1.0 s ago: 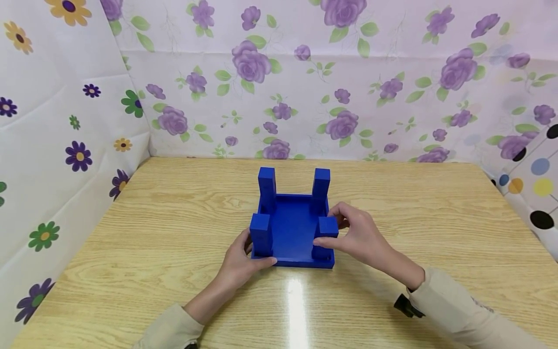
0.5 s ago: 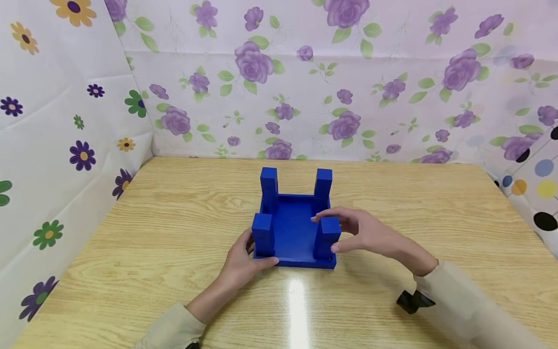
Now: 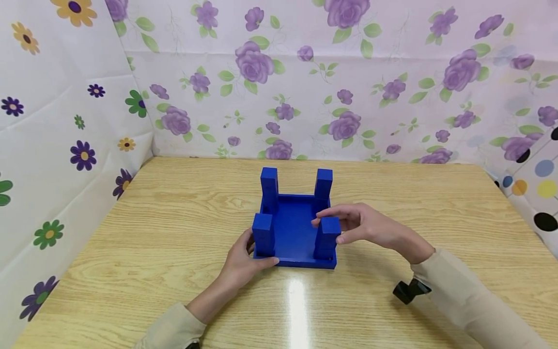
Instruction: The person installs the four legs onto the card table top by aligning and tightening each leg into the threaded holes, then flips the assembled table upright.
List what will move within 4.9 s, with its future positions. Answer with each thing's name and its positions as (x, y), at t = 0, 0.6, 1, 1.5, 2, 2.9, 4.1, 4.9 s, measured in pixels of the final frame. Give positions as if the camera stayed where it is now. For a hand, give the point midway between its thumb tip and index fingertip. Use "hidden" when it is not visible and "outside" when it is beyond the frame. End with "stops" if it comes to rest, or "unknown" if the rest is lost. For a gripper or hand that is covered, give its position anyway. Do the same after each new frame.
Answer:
right hand: (320, 226) (319, 231) (320, 231) (316, 228) (322, 225) (320, 228) (319, 228) (320, 242)

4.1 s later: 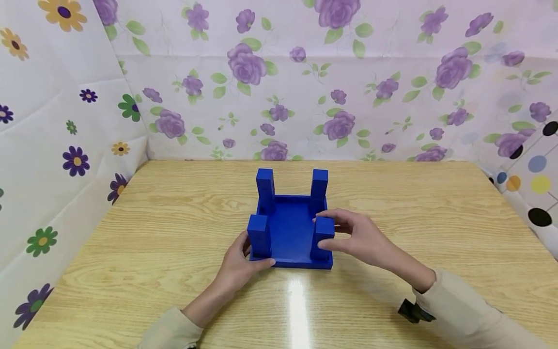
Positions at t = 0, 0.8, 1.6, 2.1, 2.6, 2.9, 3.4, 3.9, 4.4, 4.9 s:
blue plastic toy table: (291, 232) (291, 231) (293, 226) (295, 199) (301, 173) (304, 185) (304, 197) stops
blue square table leg: (323, 238) (322, 239) (325, 229) (328, 171) (333, 126) (334, 139) (330, 152) stops
left hand: (264, 241) (264, 244) (261, 235) (257, 196) (269, 161) (272, 161) (274, 174) (271, 183) (270, 193) (270, 191)
right hand: (313, 228) (315, 243) (314, 241) (324, 197) (333, 171) (337, 171) (331, 178) (335, 184) (331, 193) (331, 194)

